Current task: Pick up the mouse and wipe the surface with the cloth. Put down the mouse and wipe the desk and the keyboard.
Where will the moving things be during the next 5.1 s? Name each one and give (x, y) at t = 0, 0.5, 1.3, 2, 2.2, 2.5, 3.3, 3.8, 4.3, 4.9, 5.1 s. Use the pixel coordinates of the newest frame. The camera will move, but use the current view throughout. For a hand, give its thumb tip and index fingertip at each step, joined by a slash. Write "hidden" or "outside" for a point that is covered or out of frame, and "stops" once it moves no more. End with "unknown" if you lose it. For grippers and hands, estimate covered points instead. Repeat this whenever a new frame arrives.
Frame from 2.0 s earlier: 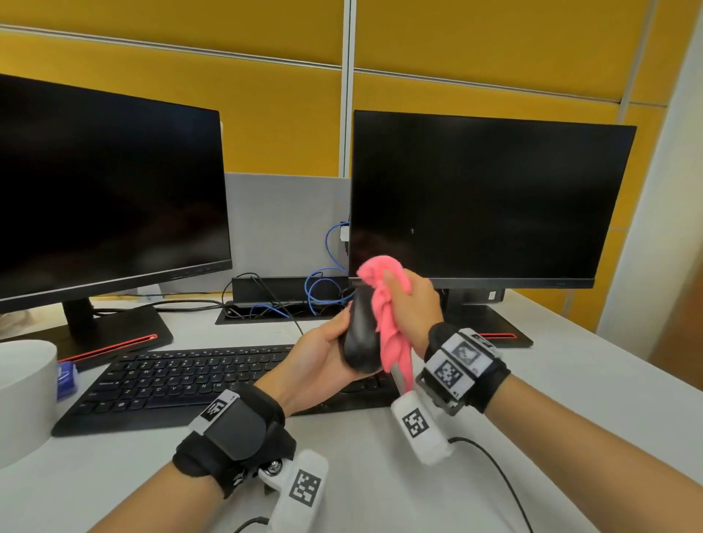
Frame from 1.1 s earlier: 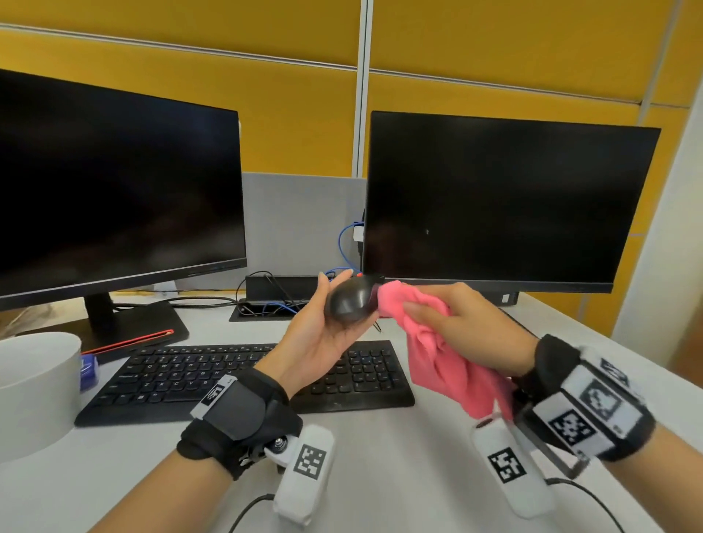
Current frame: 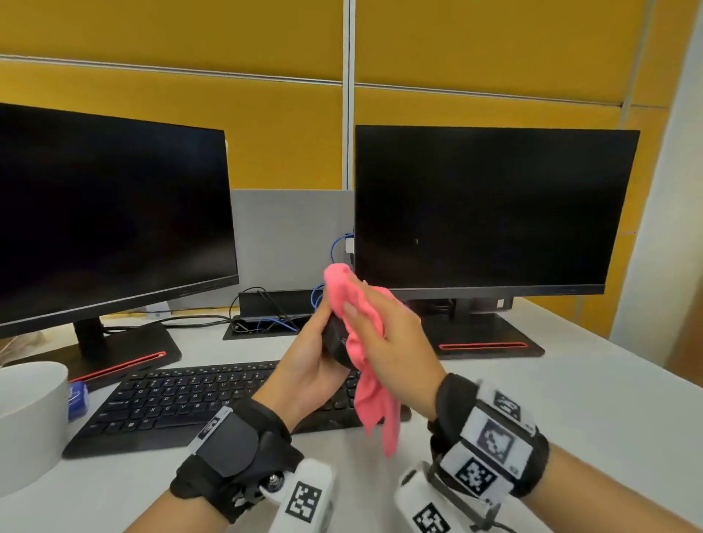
black computer mouse: (337, 336) (331, 304) (472, 383) (509, 430) (502, 432) (492, 446) stops
pink cloth: (365, 352) (374, 377) (570, 375) (611, 402) (604, 411) (568, 453) (317, 410) (330, 393) (340, 398) (376, 366) (399, 391)
left hand: (334, 291)/(365, 290) (315, 260)/(361, 277) (449, 332)/(453, 356) (485, 393)/(451, 381) (482, 387)/(449, 373) (438, 372)/(410, 377) (251, 403)/(252, 381) (275, 410)/(276, 380) (282, 411)/(277, 390) (286, 420)/(281, 402) (289, 421)/(282, 401)
right hand: (350, 304)/(338, 270) (380, 385)/(345, 360) (547, 321)/(531, 304) (579, 348)/(553, 333) (569, 358)/(544, 343) (530, 386)/(508, 389) (325, 419)/(314, 400) (337, 378)/(346, 385) (339, 399)/(333, 391) (372, 367)/(380, 359) (393, 382)/(386, 374)

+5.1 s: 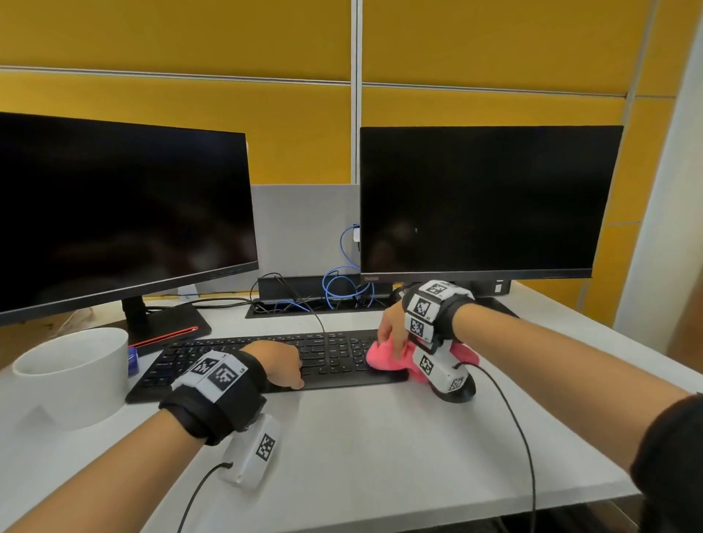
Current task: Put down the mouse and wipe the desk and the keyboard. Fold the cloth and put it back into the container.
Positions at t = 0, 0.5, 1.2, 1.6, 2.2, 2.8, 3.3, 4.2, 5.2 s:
pink cloth: (398, 358) (399, 358) (394, 387) hidden hidden (403, 411) (409, 449) (351, 362) (350, 369)
left hand: (304, 378)/(298, 365) (304, 379)/(297, 366) (299, 379)/(294, 367) (289, 380)/(294, 368) (291, 382)/(292, 367) (288, 380)/(295, 364) (294, 352)/(309, 350) (351, 334)/(348, 336) (287, 347)/(327, 346)
right hand: (392, 350)/(387, 345) (395, 351)/(393, 347) (387, 382)/(386, 377) unknown

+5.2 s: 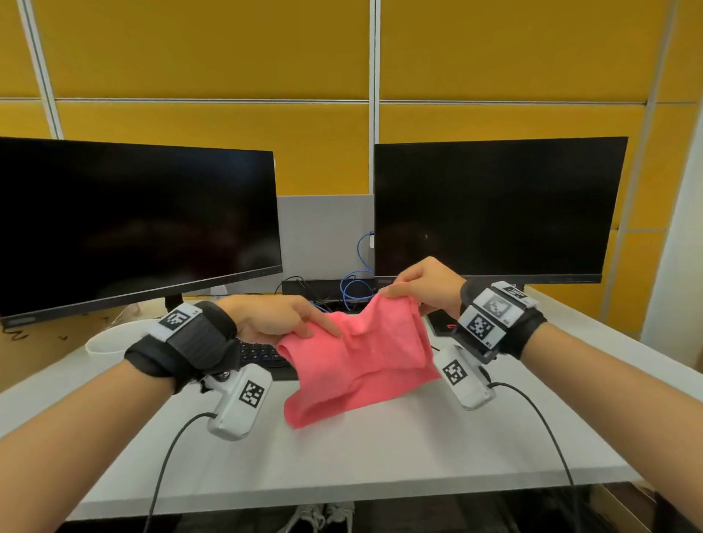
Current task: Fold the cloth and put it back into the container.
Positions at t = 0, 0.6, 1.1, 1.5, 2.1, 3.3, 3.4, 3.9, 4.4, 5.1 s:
pink cloth: (360, 357) (354, 347) (342, 336) (342, 317) (348, 327) (257, 306) (230, 300) (133, 307) (161, 335) (148, 335)
left hand: (306, 336)/(341, 337) (351, 271)/(365, 314) (339, 312)/(345, 295) (355, 291)/(355, 277) (343, 328)/(308, 284) (258, 283)/(274, 294) (239, 279)/(248, 276) (106, 295)/(110, 292) (140, 333)/(135, 350) (143, 317)/(146, 325)
right hand: (383, 294)/(390, 301) (350, 276)/(351, 305) (372, 282)/(358, 318) (380, 268)/(338, 302) (355, 300)/(355, 307) (265, 281)/(267, 297) (255, 258)/(243, 293) (161, 283)/(165, 281) (176, 299)/(179, 315) (178, 329)/(175, 327)

